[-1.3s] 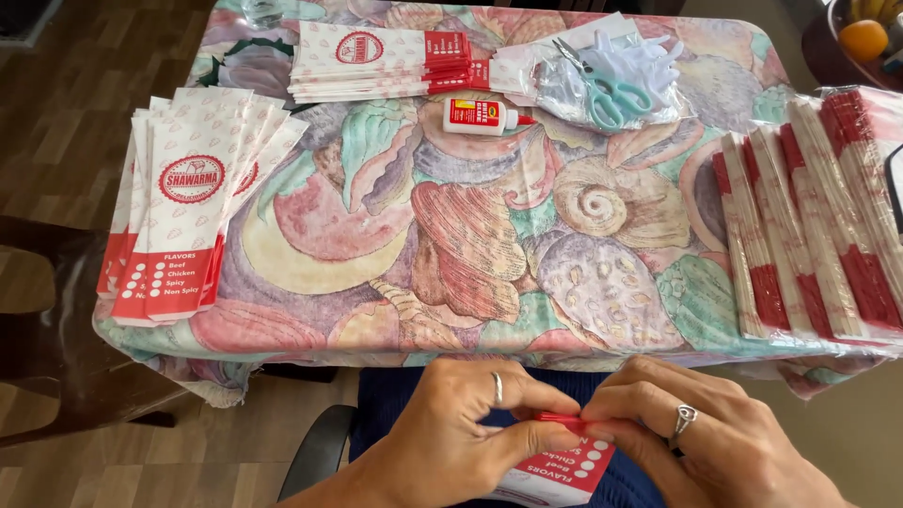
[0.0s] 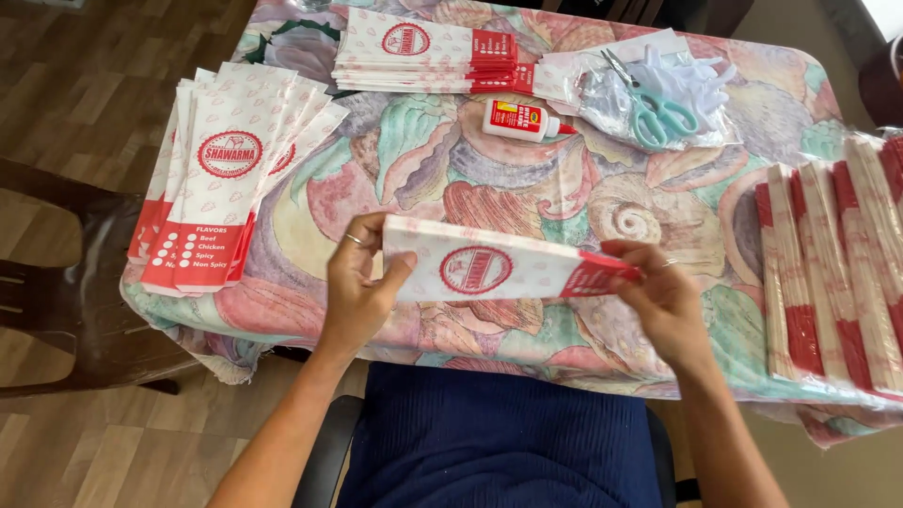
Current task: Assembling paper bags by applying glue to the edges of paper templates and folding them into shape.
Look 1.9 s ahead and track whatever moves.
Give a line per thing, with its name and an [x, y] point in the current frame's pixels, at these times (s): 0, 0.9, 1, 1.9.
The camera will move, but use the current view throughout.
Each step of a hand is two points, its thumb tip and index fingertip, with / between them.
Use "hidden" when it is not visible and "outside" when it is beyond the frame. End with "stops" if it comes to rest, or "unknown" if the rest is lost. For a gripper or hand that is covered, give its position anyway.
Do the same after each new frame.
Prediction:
folded red and white shawarma bag: [501, 265] [435, 20] [420, 10] [419, 29]
flat shawarma bag template: [226, 181] [226, 181] [241, 179] [480, 231]
left hand: [413, 256]/[401, 223] [218, 203]/[206, 148] [256, 210]/[238, 161] [397, 272]/[398, 208]
right hand: [609, 283]/[613, 276] [526, 31]/[525, 6] outside [477, 313]/[471, 282]

